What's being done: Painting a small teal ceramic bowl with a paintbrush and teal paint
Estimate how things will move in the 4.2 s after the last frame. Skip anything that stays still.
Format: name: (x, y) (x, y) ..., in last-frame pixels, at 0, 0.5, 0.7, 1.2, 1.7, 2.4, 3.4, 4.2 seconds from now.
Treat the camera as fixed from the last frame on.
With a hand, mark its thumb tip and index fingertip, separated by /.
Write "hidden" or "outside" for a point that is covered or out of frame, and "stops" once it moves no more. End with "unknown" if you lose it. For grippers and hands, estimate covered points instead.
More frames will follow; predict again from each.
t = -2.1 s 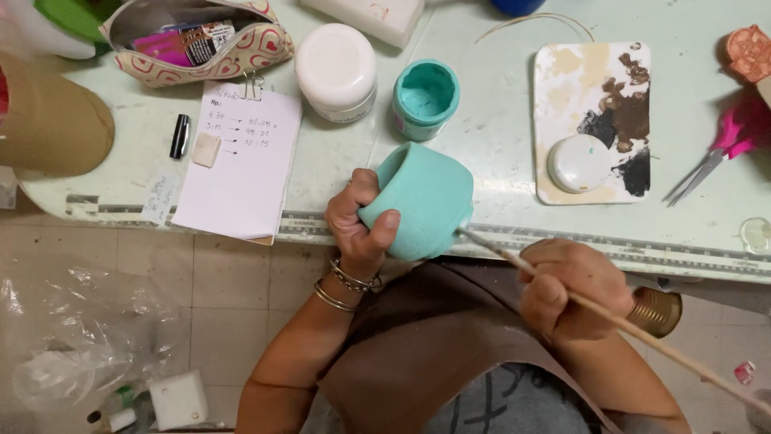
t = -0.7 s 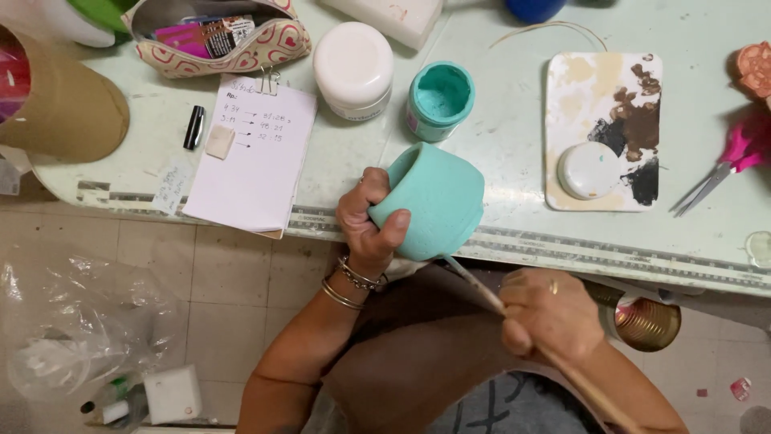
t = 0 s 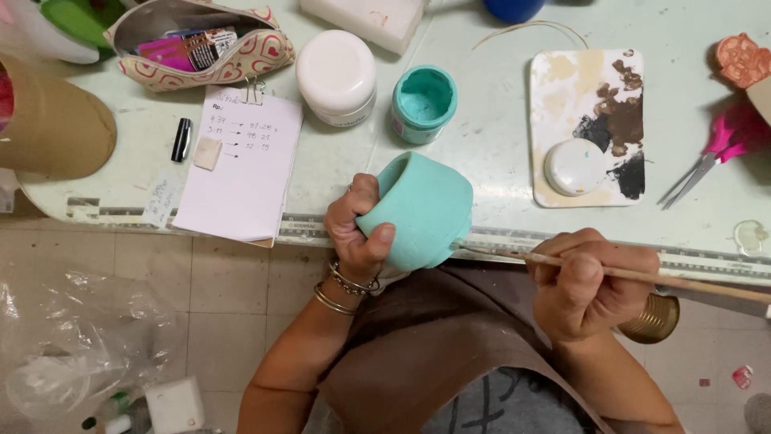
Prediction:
small teal ceramic bowl: (417, 211) (417, 211) (417, 212) (417, 215) (420, 217) (457, 201) (439, 206) (438, 210)
long wooden paintbrush with teal tip: (614, 272) (618, 264) (612, 260) (622, 250) (636, 189) (583, 193) (631, 283) (629, 314)
left hand: (391, 227)/(370, 224) (388, 227)/(369, 223) (390, 228)/(370, 225) (386, 232)/(369, 224) (379, 234)/(370, 218) (425, 241)/(420, 213) (435, 232)/(397, 226) (428, 238)/(391, 230)
right hand: (588, 253)/(586, 248) (593, 245)/(591, 250) (589, 248)/(586, 248) (587, 232)/(581, 236) (625, 181)/(615, 182) (455, 266)/(536, 220) (604, 268)/(598, 263) (572, 287)/(555, 296)

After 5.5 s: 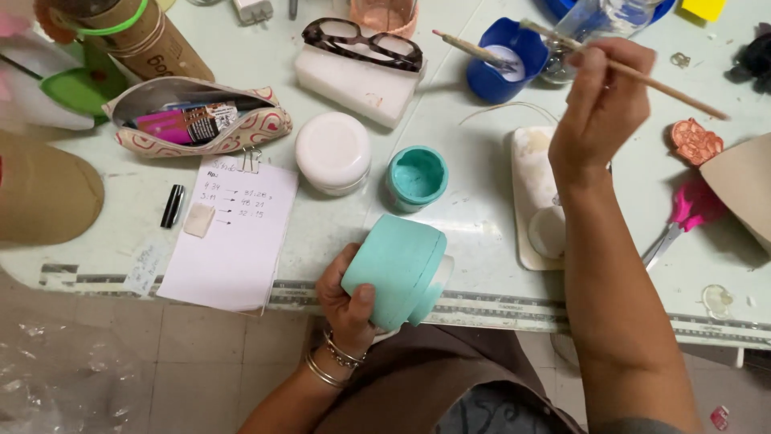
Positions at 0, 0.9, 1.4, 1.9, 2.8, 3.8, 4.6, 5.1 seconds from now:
small teal ceramic bowl: (398, 271) (398, 272) (406, 275) (411, 280) (409, 277) (412, 282) (412, 290) (415, 291)
long wooden paintbrush with teal tip: (625, 70) (459, 171) (589, 293) (606, 318) (597, 378) (613, 334) (562, 52) (609, 64)
left hand: (367, 288)/(365, 250) (375, 289)/(362, 287) (392, 298)/(362, 299) (401, 300)/(368, 301) (396, 293)/(364, 299) (388, 303)/(370, 292) (377, 299)/(379, 278) (378, 297)/(370, 301)
right hand: (597, 55)/(588, 53) (431, 168)/(431, 166) (583, 284)/(578, 276) (547, 297)/(536, 308) (521, 336)/(510, 351) (582, 315)/(565, 316) (546, 47)/(545, 49) (589, 53)/(575, 57)

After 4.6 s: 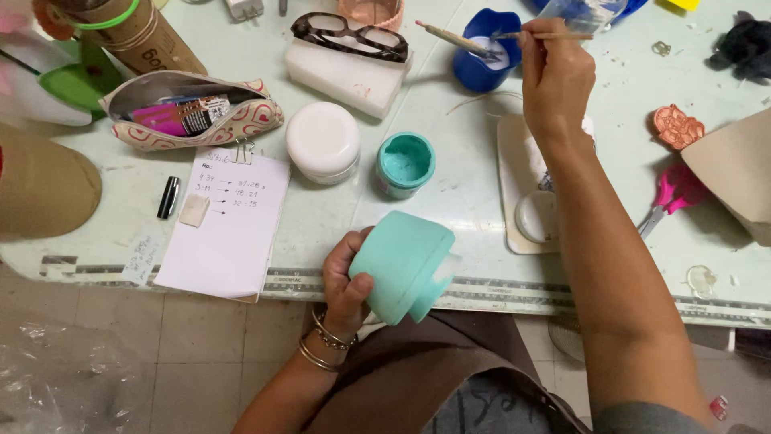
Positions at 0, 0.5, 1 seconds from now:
long wooden paintbrush with teal tip: (543, 36) (585, 43) (452, 156)
left hand: (368, 274)/(371, 257) (368, 271)/(363, 278) (355, 258)/(345, 272)
right hand: (528, 32)/(527, 34) (565, 33)/(553, 38) (425, 149)/(424, 154)

